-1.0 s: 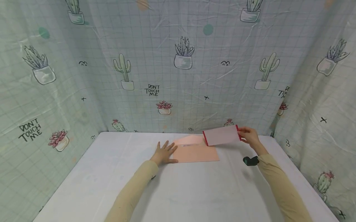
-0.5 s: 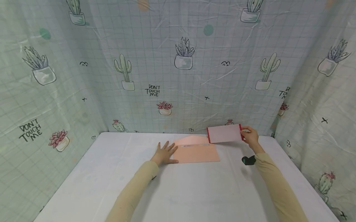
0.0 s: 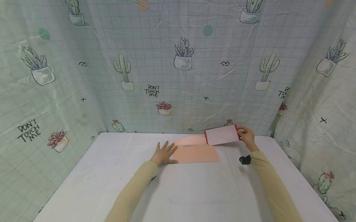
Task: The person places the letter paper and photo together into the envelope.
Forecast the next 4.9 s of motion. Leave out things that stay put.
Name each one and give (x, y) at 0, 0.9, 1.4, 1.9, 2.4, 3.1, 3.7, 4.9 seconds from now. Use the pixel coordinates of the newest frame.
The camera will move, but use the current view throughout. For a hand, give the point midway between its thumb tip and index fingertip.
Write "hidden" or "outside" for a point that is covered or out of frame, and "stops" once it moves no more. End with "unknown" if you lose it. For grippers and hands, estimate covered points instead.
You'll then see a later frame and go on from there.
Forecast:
pink letter paper with red edges: (222, 135) (214, 136) (210, 136) (205, 137) (202, 138) (196, 139) (194, 140) (193, 140)
right hand: (237, 130) (226, 130) (222, 130) (218, 132) (215, 133) (210, 134) (207, 137) (206, 135)

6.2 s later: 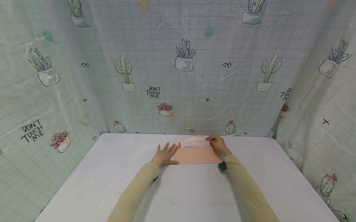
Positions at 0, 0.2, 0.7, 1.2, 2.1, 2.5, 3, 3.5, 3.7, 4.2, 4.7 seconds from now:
pink letter paper with red edges: (195, 144) (194, 144) (194, 145) (195, 146) (194, 146) (193, 146) (190, 146) stops
right hand: (207, 140) (207, 142) (208, 143) (210, 145) (208, 145) (201, 147) (193, 148) stops

